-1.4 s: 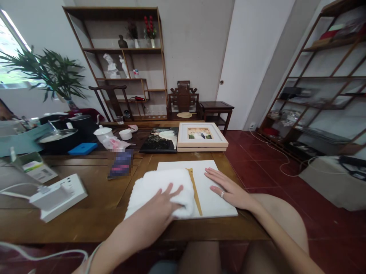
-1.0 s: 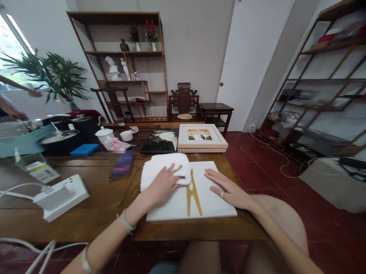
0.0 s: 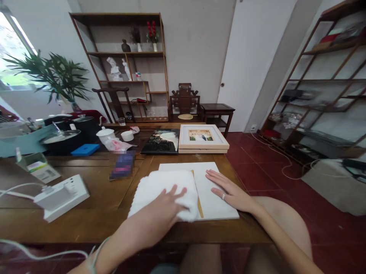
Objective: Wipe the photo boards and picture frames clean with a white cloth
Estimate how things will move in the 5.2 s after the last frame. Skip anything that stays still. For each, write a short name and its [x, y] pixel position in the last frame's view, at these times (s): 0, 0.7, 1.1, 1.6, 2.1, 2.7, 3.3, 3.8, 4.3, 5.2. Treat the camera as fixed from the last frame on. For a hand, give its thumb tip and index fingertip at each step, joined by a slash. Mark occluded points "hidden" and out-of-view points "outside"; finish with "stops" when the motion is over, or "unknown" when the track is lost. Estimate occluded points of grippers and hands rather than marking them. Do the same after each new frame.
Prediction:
folded white cloth: [166, 196] [176, 175] [181, 196] [182, 169] [196, 197] [198, 216] [197, 212] [196, 209] [185, 171] [182, 170]
left hand: [179, 216]/[190, 213] [194, 190]/[199, 188] [197, 217]/[205, 214] [199, 179]/[202, 177] [213, 218]/[214, 210] [220, 233]/[222, 224] unknown

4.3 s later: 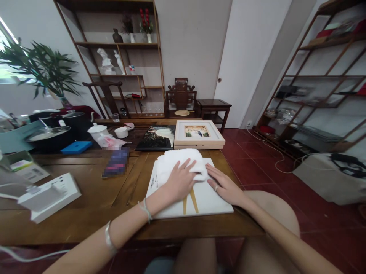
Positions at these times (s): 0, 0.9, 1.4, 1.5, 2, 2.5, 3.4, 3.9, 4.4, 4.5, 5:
folded white cloth: [181, 167] [177, 166] [182, 199] [180, 179] [153, 190] [157, 168] [162, 165] [164, 207] [162, 167] [162, 176] [167, 185]
left hand: [197, 180]/[201, 176] [192, 176]/[199, 175] [197, 223]/[203, 219] [193, 199]/[202, 198] [164, 206]/[173, 206] [170, 183]/[172, 178] [172, 177]/[175, 174] [167, 228]/[180, 223] [173, 179]/[177, 175] [170, 192]/[176, 188] [173, 203]/[182, 198]

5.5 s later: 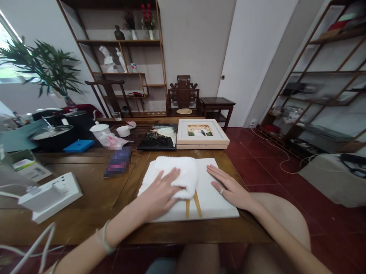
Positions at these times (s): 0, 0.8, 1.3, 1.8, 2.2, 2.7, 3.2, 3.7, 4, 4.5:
folded white cloth: [169, 178] [171, 169] [175, 198] [178, 170] [182, 193] [182, 164] [195, 208] [198, 160] [184, 162] [197, 214]
left hand: [178, 199]/[183, 193] [185, 185]/[189, 179] [191, 225]/[197, 216] [194, 185]/[196, 181] [197, 227]/[203, 218] [202, 174]/[202, 170] [219, 236]/[214, 227] [218, 164]/[217, 162] [205, 168]/[204, 165] [224, 248]/[217, 239]

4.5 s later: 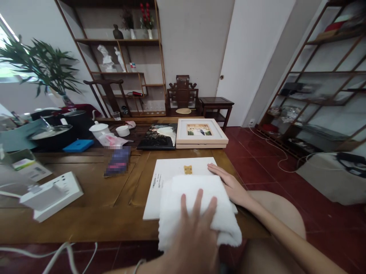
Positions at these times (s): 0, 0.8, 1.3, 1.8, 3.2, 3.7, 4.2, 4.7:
folded white cloth: [197, 211] [193, 210] [182, 163] [171, 185] [161, 170] [163, 196] [168, 167] [177, 205]
left hand: [224, 244]/[217, 235] [213, 236]/[211, 229] [200, 171]/[205, 168] [184, 205]/[190, 202] [175, 186]/[180, 184] [179, 220]/[182, 213] [185, 181]/[188, 176] [193, 233]/[196, 223]

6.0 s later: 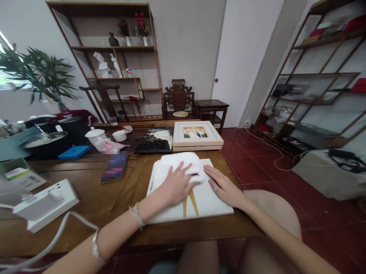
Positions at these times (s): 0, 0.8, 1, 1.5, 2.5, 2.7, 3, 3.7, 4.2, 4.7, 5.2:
folded white cloth: [178, 170] [187, 195] [183, 170] [190, 161] [181, 165] [185, 181] [187, 201] [156, 171] [162, 199] [161, 191] [164, 173]
left hand: [198, 183]/[200, 179] [209, 218]/[206, 211] [203, 180]/[200, 177] [211, 163]/[202, 166] [199, 176]/[200, 172] [205, 200]/[202, 195] [207, 226]/[205, 219] [175, 180]/[175, 177] [174, 222]/[182, 218] [179, 211]/[181, 207] [182, 189]/[184, 185]

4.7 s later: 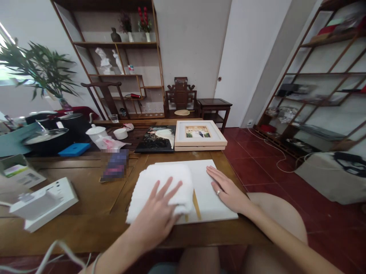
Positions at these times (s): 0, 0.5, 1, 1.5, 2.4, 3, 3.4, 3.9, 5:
folded white cloth: [162, 192] [166, 174] [185, 204] [172, 171] [175, 181] [179, 167] [182, 181] [186, 195] [185, 174]
left hand: [181, 213]/[183, 209] [185, 191]/[186, 186] [205, 243]/[210, 227] [189, 188]/[188, 180] [196, 202]/[193, 198] [201, 182]/[198, 177] [205, 202]/[201, 198] [209, 221]/[205, 215] [207, 189]/[202, 186]

